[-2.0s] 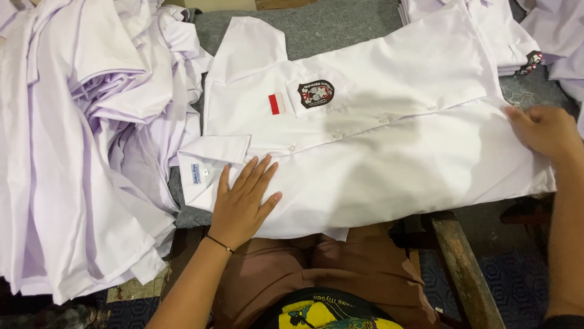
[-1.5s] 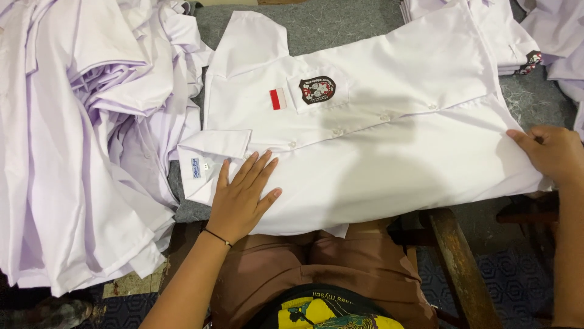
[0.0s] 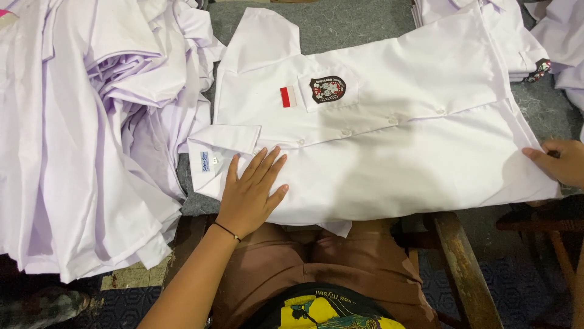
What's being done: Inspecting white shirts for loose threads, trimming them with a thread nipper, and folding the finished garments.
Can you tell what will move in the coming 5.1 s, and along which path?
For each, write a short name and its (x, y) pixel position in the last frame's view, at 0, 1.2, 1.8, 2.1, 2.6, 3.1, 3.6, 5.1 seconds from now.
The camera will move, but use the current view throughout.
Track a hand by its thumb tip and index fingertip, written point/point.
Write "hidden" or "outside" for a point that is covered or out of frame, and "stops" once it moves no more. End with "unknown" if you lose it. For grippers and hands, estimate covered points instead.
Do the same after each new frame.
white short-sleeved uniform shirt: (371, 129) (373, 129) (373, 130) (373, 130) (371, 130) (370, 129) (370, 130) (355, 178)
left hand: (285, 187)/(284, 156) (288, 185)/(287, 158) (287, 187)/(287, 157) (287, 187)/(287, 156) (236, 201)/(241, 189) (239, 224)/(246, 223) (238, 220)/(243, 227) (298, 117)/(289, 97)
right hand: (525, 149)/(545, 167) (510, 134)/(529, 120) (379, 169)/(378, 135) (493, 130)/(505, 111) (531, 143)/(533, 142) (518, 140)/(531, 153) (536, 136)/(543, 149) (302, 124)/(308, 97)

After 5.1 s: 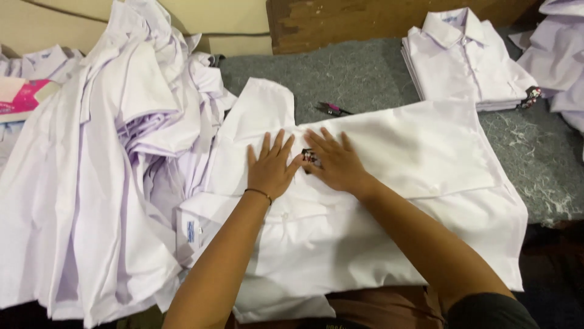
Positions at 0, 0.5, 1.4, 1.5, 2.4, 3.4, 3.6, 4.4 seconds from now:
black and pink thread nipper: (333, 110) (332, 107) (387, 77) stops
left hand: (301, 155)/(292, 136) (292, 144)/(282, 126) stops
right hand: (306, 160)/(310, 135) (348, 108)/(353, 104) (304, 155)/(304, 131) (320, 151)/(321, 127) (371, 114)/(367, 105) (369, 122)/(368, 115) (376, 115)/(374, 112) (461, 125)/(479, 109)

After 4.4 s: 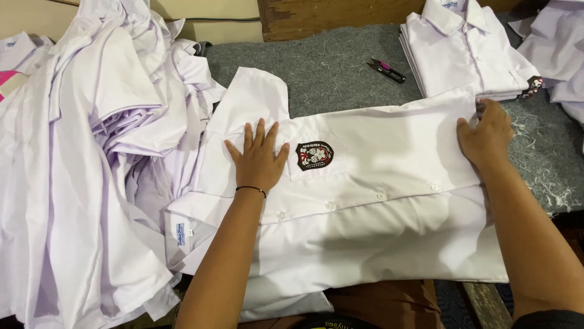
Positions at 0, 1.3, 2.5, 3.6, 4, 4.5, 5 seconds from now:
left hand: (286, 144)/(276, 125) (287, 144)/(275, 125) (285, 144)/(276, 125) (282, 145)/(274, 128) (281, 150)/(276, 130) (241, 160)/(220, 138) (190, 189)/(190, 177)
right hand: (461, 119)/(480, 103) (394, 106)/(392, 104) (462, 92)/(477, 99) (335, 161)/(335, 134) (433, 137)/(442, 114) (441, 138)/(453, 117) (479, 146)/(497, 134)

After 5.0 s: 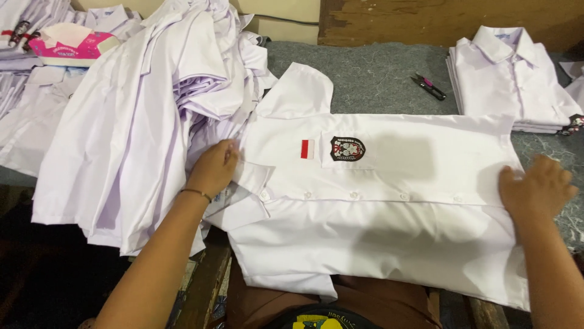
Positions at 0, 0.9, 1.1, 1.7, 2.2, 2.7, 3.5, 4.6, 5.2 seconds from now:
white short-sleeved uniform shirt: (378, 197) (391, 209) (390, 209) (361, 180) (363, 180) (361, 178) (355, 176) (359, 186) (358, 183)
left hand: (237, 152)/(237, 143) (240, 194)/(239, 181) (258, 178)/(257, 157) (277, 159)/(270, 140) (279, 158)/(274, 138) stops

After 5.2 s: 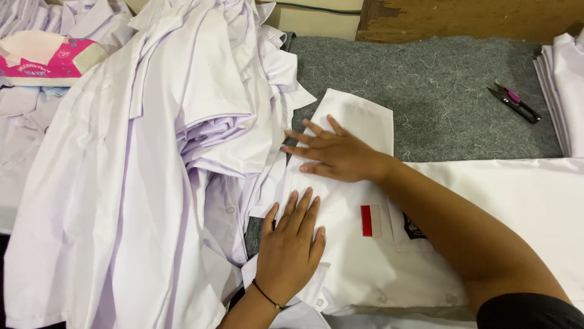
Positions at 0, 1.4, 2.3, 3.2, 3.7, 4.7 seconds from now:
white short-sleeved uniform shirt: (445, 279) (445, 282) (475, 292) (471, 257) (491, 175) (473, 200)
left hand: (321, 229)/(318, 199) (321, 229)/(318, 199) (321, 228)/(313, 196) (294, 117)/(292, 116) (310, 30)/(319, 20) (316, 256)/(294, 208)
right hand: (302, 168)/(282, 147) (331, 115)/(334, 85) (552, 185)/(551, 162) outside outside outside

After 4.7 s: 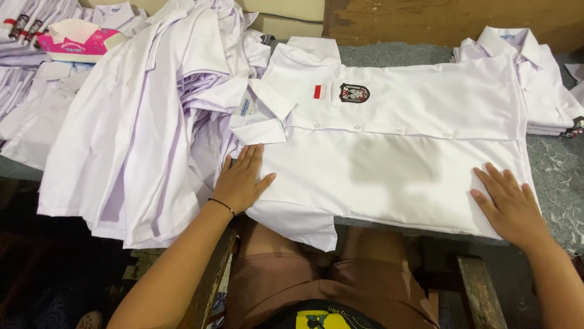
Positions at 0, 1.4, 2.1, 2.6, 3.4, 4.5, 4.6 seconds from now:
white short-sleeved uniform shirt: (383, 135) (374, 131) (372, 133) (366, 132) (375, 134) stops
left hand: (273, 173)/(260, 144) (265, 190)/(253, 144) (238, 175)/(249, 145) (238, 165)/(249, 143) (238, 167)/(250, 145) (316, 267)/(343, 247) (299, 193)/(304, 172)
right hand: (474, 195)/(477, 169) (287, 196)/(271, 192) (266, 183)/(259, 172) (237, 260)/(244, 264) (266, 183)/(266, 154) (310, 149)/(299, 155) (318, 146)/(302, 150)

